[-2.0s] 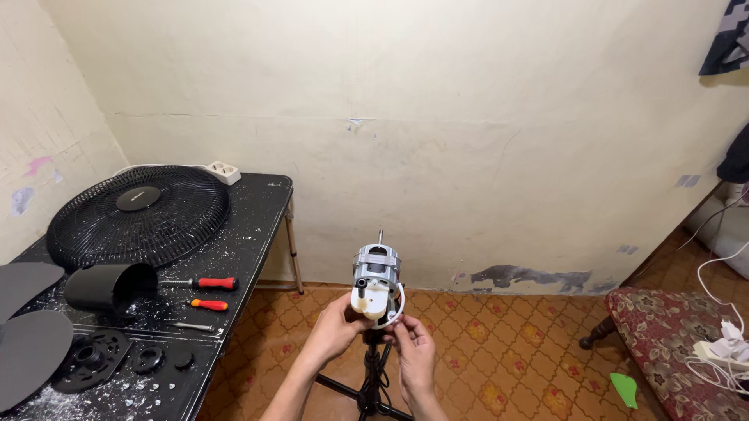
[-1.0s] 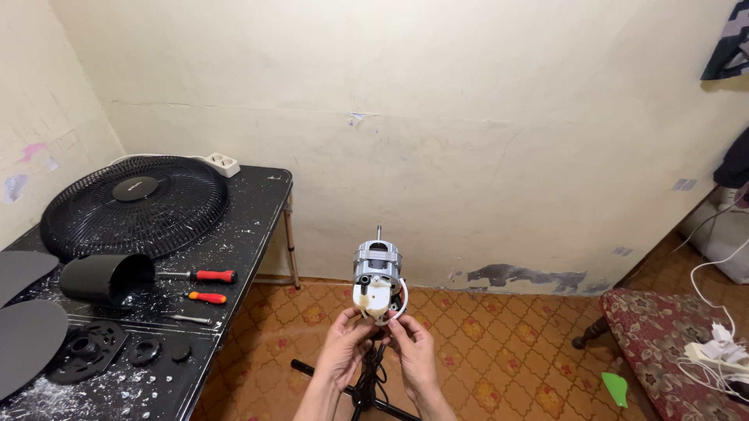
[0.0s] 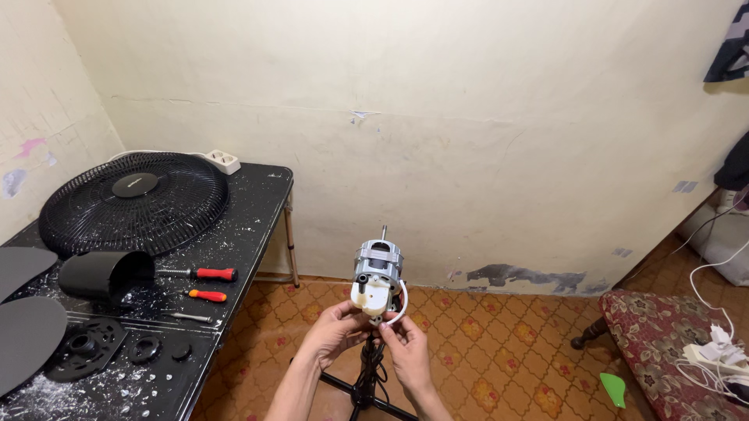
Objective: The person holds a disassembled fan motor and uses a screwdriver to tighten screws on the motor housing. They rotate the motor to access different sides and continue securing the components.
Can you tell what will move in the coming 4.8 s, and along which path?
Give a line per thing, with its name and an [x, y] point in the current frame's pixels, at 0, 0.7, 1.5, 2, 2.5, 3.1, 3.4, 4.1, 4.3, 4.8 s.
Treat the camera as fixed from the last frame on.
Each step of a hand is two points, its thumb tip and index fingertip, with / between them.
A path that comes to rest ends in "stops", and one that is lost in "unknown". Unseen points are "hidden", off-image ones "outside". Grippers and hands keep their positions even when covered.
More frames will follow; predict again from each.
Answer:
left hand: [366, 314]/[370, 306] [370, 318]/[369, 303] [373, 313]/[376, 298] [380, 313]/[379, 296] [379, 318]/[379, 301] [381, 314]/[378, 299] [379, 315]/[375, 297] [365, 315]/[363, 303] [342, 322]/[342, 317] [161, 377]/[157, 373]
right hand: [384, 324]/[381, 315] [385, 321]/[383, 319] [386, 325]/[385, 315] [390, 326]/[387, 319] [387, 329]/[383, 323] [391, 326]/[386, 323] [393, 326]/[394, 318] [392, 336]/[393, 325] [397, 328]/[396, 319] [393, 328]/[398, 318]

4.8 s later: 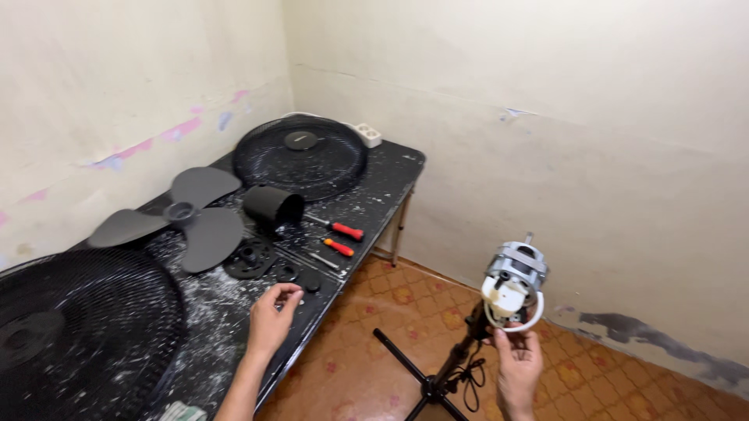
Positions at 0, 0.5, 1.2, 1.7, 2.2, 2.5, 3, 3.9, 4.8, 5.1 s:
small metal screw: hidden [268, 297] [281, 278] [449, 321] [500, 355] [511, 348] hidden hidden hidden hidden
left hand: [299, 293]/[296, 289] [266, 303]/[269, 294] [278, 280]/[279, 278] [441, 320]/[441, 318] [501, 351]/[497, 353] [495, 335]/[492, 334] [489, 323]/[482, 310] [485, 312]/[485, 313] [493, 317]/[491, 315] [491, 334]/[492, 319]
right hand: [500, 332]/[507, 323] [509, 337]/[518, 330] [508, 341]/[516, 332] [518, 358]/[520, 352] [500, 367]/[501, 354] [513, 355]/[509, 346] [509, 330]/[498, 329] [506, 344]/[504, 335] [500, 337]/[492, 340] [503, 337]/[497, 336]

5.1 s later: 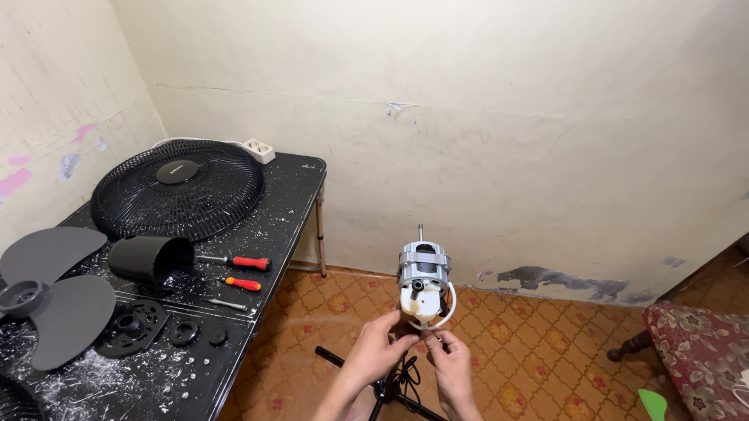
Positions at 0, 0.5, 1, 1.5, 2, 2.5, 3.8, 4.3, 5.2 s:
left hand: [412, 339]/[410, 323] [419, 332]/[420, 324] [421, 331]/[424, 322] [423, 332]/[426, 321] [422, 333]/[421, 321] [424, 333]/[422, 318] [423, 331]/[422, 324] [416, 331]/[416, 324] [416, 325]/[415, 321]
right hand: [427, 332]/[422, 333] [437, 338]/[428, 324] [438, 329]/[432, 321] [442, 323]/[436, 320] [441, 320]/[434, 319] [443, 320]/[432, 317] [437, 325]/[440, 319] [433, 334]/[426, 321] [430, 327]/[426, 320]

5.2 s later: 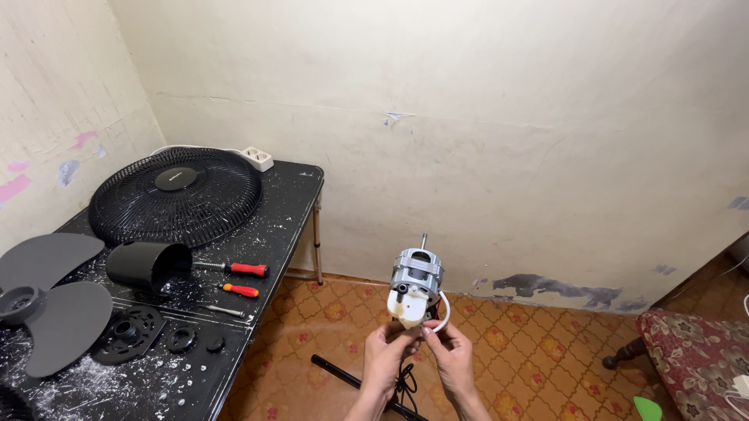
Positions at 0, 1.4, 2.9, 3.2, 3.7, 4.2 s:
left hand: [413, 330]/[413, 326] [418, 334]/[417, 331] [416, 330]/[398, 327] [406, 336]/[393, 293] [402, 331]/[424, 311] [412, 325]/[428, 307]
right hand: [428, 331]/[424, 325] [442, 324]/[426, 327] [430, 331]/[425, 318] stops

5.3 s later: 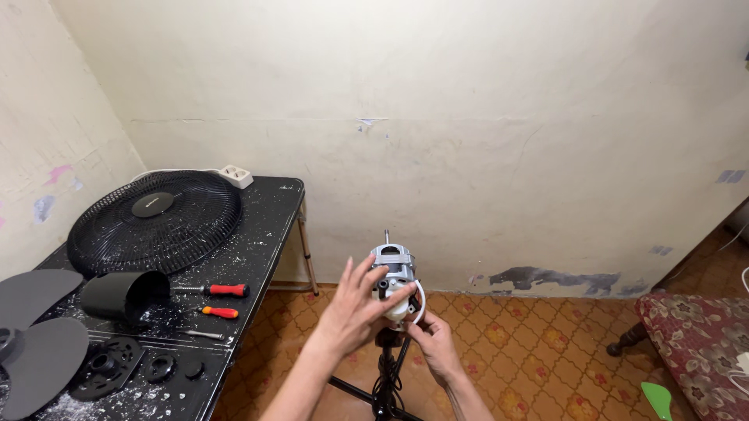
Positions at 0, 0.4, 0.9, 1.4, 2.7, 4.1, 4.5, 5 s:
silver fan motor on black stand: [393, 278] [397, 278] [391, 273] [392, 272] [387, 270] [378, 262] [380, 245] [381, 240]
left hand: [388, 319]/[413, 288] [392, 318]/[417, 289] [384, 313]/[409, 286] [390, 312]/[411, 280] [385, 316]/[402, 280] [379, 302]/[393, 270] [389, 283]/[395, 253] [393, 272]/[396, 243]
right hand: [408, 323]/[400, 316] [404, 324]/[397, 316] [401, 320]/[394, 315] [407, 316]/[398, 311] [408, 319]/[398, 311] [401, 307]/[390, 309] [407, 286]/[398, 287] [410, 276]/[405, 274]

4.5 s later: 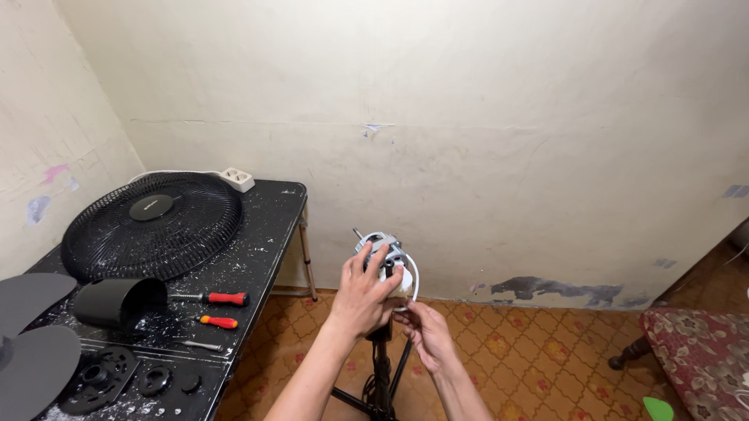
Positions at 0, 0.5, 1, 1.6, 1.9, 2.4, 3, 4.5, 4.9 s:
left hand: [395, 301]/[402, 270] [399, 289]/[403, 259] [405, 283]/[406, 258] [407, 281]/[409, 258] [408, 281]/[411, 257] [410, 281]/[411, 258] [411, 282]/[412, 258] [410, 298]/[409, 288] [412, 297]/[407, 285]
right hand: [412, 302]/[402, 302] [416, 292]/[411, 290] [418, 286]/[414, 291] [417, 291]/[411, 278] [415, 296]/[416, 283] [417, 294]/[415, 282] [414, 293]/[414, 285] [425, 294]/[417, 289] [430, 297]/[432, 287]

